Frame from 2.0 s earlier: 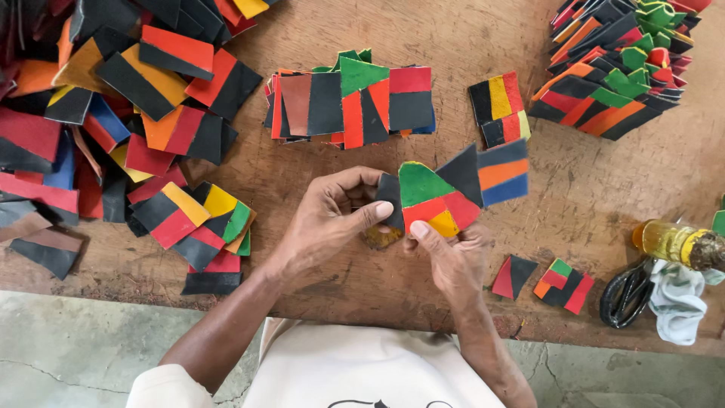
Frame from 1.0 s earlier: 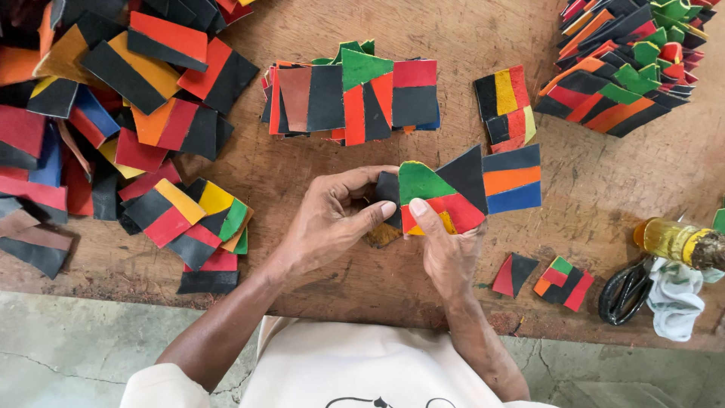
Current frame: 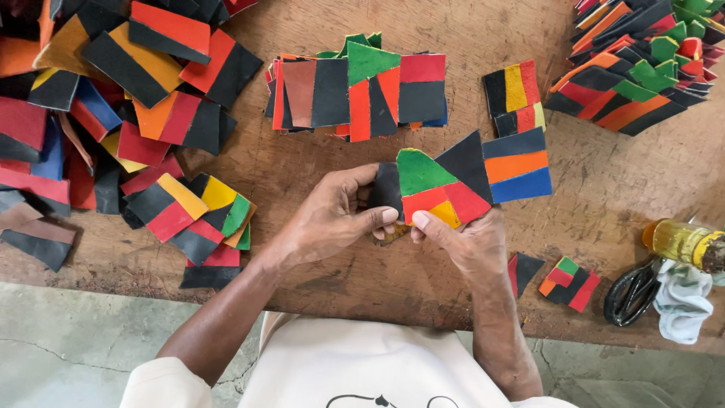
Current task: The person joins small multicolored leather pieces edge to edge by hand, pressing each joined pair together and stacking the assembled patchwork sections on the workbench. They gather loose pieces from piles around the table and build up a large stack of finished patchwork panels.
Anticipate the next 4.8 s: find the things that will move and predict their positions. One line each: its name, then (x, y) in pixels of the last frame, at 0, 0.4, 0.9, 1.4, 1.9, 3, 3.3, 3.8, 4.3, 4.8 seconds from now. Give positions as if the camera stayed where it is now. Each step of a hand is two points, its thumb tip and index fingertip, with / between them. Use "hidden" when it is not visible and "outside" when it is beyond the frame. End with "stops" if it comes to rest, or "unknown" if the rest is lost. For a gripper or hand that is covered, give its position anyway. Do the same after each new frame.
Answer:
patchwork panel with green peak and blue-orange stripes: (459, 181) (458, 181) (459, 180) (466, 193) (470, 182) (361, 93) stops
red, yellow and black patchwork piece with green corner: (513, 99) (513, 99) (513, 99) (513, 99) (513, 99) (513, 99) (513, 99) (567, 129) (456, 206) (449, 205)
tan and black leather piece: hidden hidden hidden hidden hidden hidden hidden hidden (414, 234) (399, 231)
brown stained rectangular slab: (392, 232) (392, 232) (392, 232) (392, 232) (392, 232) (392, 232) (392, 232) (463, 207) hidden hidden
left hand: (395, 215)/(410, 186) (396, 211)/(404, 171) (394, 203)/(394, 165) (402, 209)/(401, 187) (399, 200)/(404, 197) (297, 101)/(242, 22) (378, 207)/(381, 174) (419, 241)/(433, 189) (409, 251)/(444, 183) (383, 247)/(410, 238)
right hand: (420, 213)/(421, 204) (417, 213)/(418, 201) (412, 206)/(414, 193) (414, 206)/(417, 194) (427, 200)/(422, 191) (454, 148)/(474, 115) (524, 144)/(573, 114) (542, 167)/(569, 160) (491, 215)/(501, 171) (450, 226)/(461, 203)

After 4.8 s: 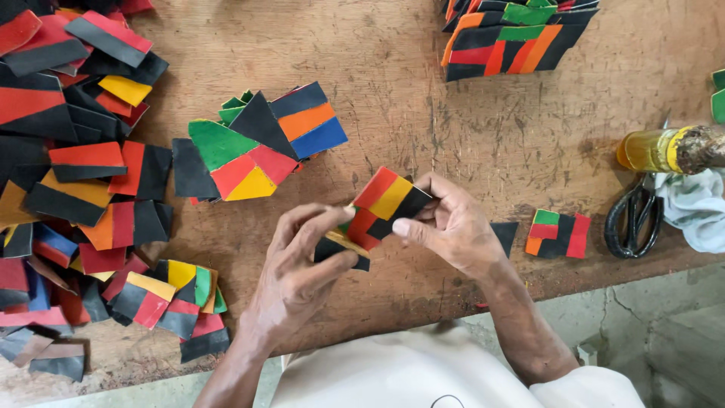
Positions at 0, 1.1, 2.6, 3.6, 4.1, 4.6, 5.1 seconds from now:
red, yellow and black patchwork piece with green corner: (382, 209) (390, 202) (381, 209) (377, 211) (369, 213) (364, 215) (370, 219)
tan and black leather piece: (343, 249) hidden (279, 236) (279, 236) (285, 242) (305, 233) (318, 239)
left hand: (336, 269)/(348, 254) (334, 256)/(312, 190) (384, 242)/(387, 199) (377, 248)/(376, 187) (302, 269)/(281, 208) (314, 260)/(305, 216) (328, 267)/(322, 223)
right hand: (398, 226)/(400, 200) (428, 203)/(432, 186) (445, 220)/(437, 191) (406, 209)/(408, 179) (359, 238)/(350, 204) (365, 239)/(353, 205) (368, 247)/(351, 216)

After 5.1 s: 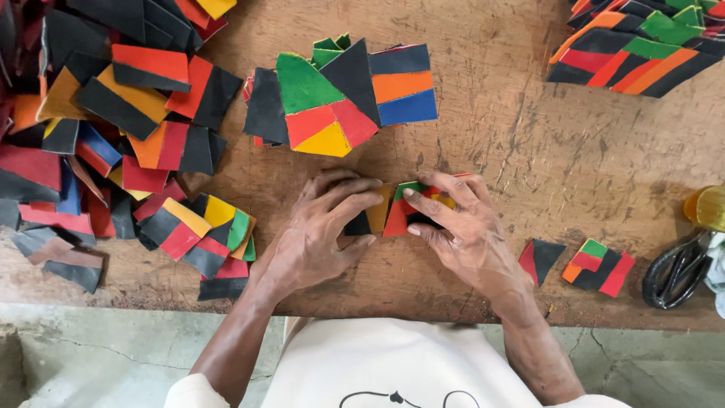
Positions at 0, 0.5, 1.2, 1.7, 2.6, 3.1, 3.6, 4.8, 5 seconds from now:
red, yellow and black patchwork piece with green corner: (426, 206) (424, 206) (424, 203) (424, 204) (422, 217) (422, 219) (421, 218) (426, 198) (447, 200)
left hand: (369, 243)/(377, 198) (367, 243)/(384, 185) (347, 258)/(354, 176) (379, 217)/(374, 176) (385, 206)/(377, 173) (384, 205)/(379, 179) (389, 203)/(384, 177) (376, 204)/(375, 190) (387, 222)/(386, 182)
right hand: (411, 233)/(407, 198) (411, 232)/(405, 198) (415, 230)/(405, 196) (403, 229)/(407, 189) (406, 201)/(411, 192) (409, 200)/(410, 197) (408, 201)/(411, 194) (453, 243)/(456, 198) (432, 232)/(435, 210)

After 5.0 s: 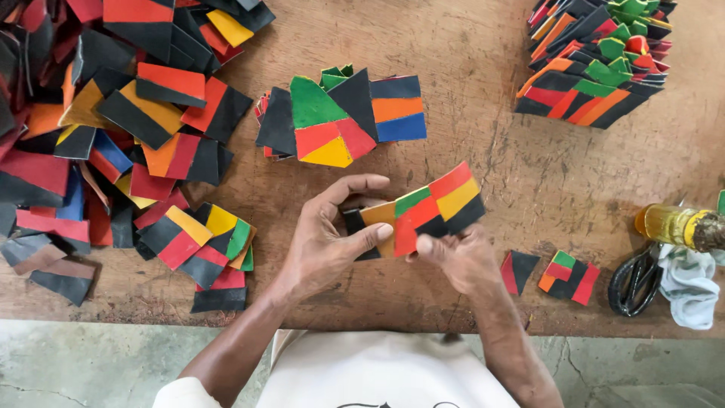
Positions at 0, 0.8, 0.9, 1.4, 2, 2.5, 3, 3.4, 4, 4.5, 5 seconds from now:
red, yellow and black patchwork piece with green corner: (436, 210) (441, 197) (444, 200) (445, 212) (448, 203) (448, 199) (449, 201) (445, 204) (444, 209) (445, 197) (450, 189)
tan and black leather piece: (369, 227) (378, 221) (376, 219) (373, 214) (374, 210) stops
left hand: (384, 227)/(382, 193) (390, 223)/(392, 206) (390, 219)/(390, 206) (389, 217)/(385, 208) (391, 227)/(390, 202) (391, 227)/(393, 198) (392, 230)/(393, 203) (391, 224)/(392, 199) (388, 224)/(392, 204) (386, 218)/(391, 203) (394, 216)/(397, 194)
right hand: (422, 241)/(424, 222) (425, 223)/(415, 206) (420, 223)/(416, 207) (406, 222)/(412, 211) (412, 231)/(414, 220) (414, 226)/(414, 216) (416, 230)/(414, 221) (407, 230)/(410, 222) (400, 229)/(400, 220) (408, 223)/(407, 214) (421, 206)/(425, 189)

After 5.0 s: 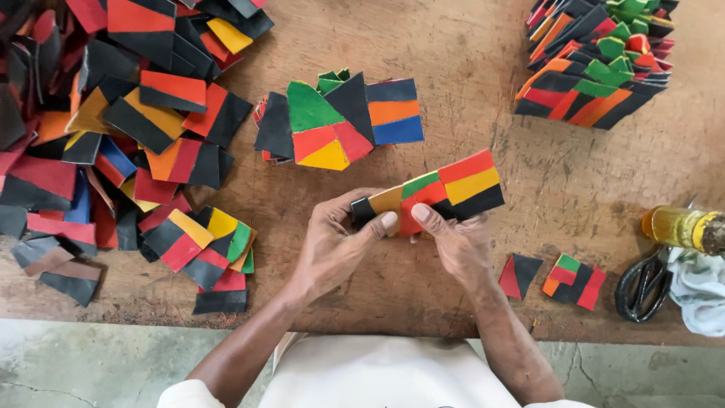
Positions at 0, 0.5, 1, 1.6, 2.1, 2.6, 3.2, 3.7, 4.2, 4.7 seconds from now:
red, yellow and black patchwork piece with green corner: (450, 192) (435, 220) (363, 121) stops
tan and black leather piece: (376, 211) (364, 231) (290, 143) stops
brown stained rectangular slab: hidden hidden (420, 216) (420, 216) (420, 216) (420, 216) (420, 216) (420, 216) (403, 244) (390, 239)
black and red leather piece with yellow end: (178, 240) (178, 240) (178, 240) (178, 240) (192, 238) (252, 226) (340, 231) (530, 179) (498, 171) (517, 178)
green, yellow, red and black patchwork piece: (220, 246) (220, 246) (220, 246) (220, 246) (221, 256) (264, 259) (321, 260) (495, 197) (473, 183) (474, 182)
black, crimson and orange patchwork piece: (222, 290) (222, 290) (222, 290) (222, 290) (208, 298) (241, 287) (296, 278) (450, 191) (444, 167) (448, 161)
left hand: (392, 219)/(395, 196) (382, 222)/(383, 218) (246, 182)/(203, 138) (200, 271)/(153, 255) (244, 293)/(175, 270) (263, 295)/(231, 258) (286, 279)/(281, 239) (409, 216)/(419, 177) (399, 258)/(409, 217) (457, 208)/(455, 156)
right hand: (420, 209)/(424, 192) (411, 231)/(412, 217) (435, 136)/(474, 87) (246, 249)/(251, 202) (220, 250)/(225, 214) (268, 234)/(284, 219) (354, 249)/(356, 234) (524, 203)/(536, 183) (503, 187)/(541, 147) (499, 187)/(515, 163)

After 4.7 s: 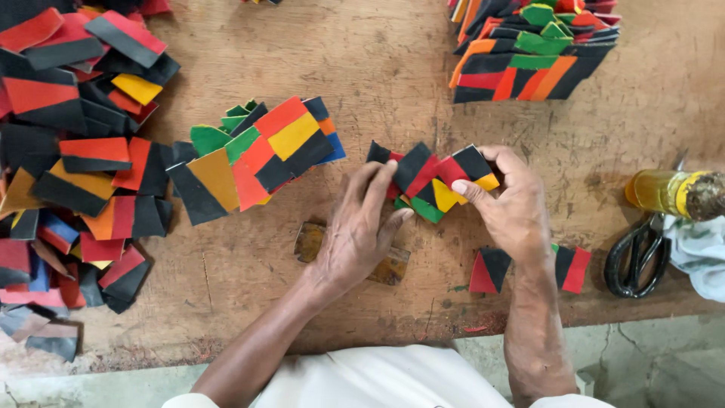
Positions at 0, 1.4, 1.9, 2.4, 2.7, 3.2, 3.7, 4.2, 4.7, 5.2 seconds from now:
black and red leather piece with yellow end: (468, 171) (499, 176) (456, 217) (395, 252) (359, 255) (305, 267) (292, 271) (282, 269) stops
green, yellow, red and black patchwork piece: (426, 181) (463, 187) (427, 186) (390, 209) (428, 213) (406, 247) (373, 241) (365, 243) (367, 251) (370, 249)
left hand: (407, 214)/(391, 163) (407, 217)/(409, 152) (422, 242)/(416, 206) (381, 261)/(385, 238) (356, 267)/(348, 239) (322, 288)/(316, 249) (304, 294)/(295, 243) (366, 276)/(366, 235) (367, 282)/(372, 243) (371, 279)/(376, 241)
right hand: (450, 183)/(465, 155) (479, 177)/(491, 162) (447, 207)/(462, 183) (411, 224)/(414, 216) (434, 225)/(451, 204) (414, 254)/(418, 243) (379, 242)/(385, 223) (426, 236)/(428, 208) (433, 247)/(429, 218) (432, 251)/(427, 225)

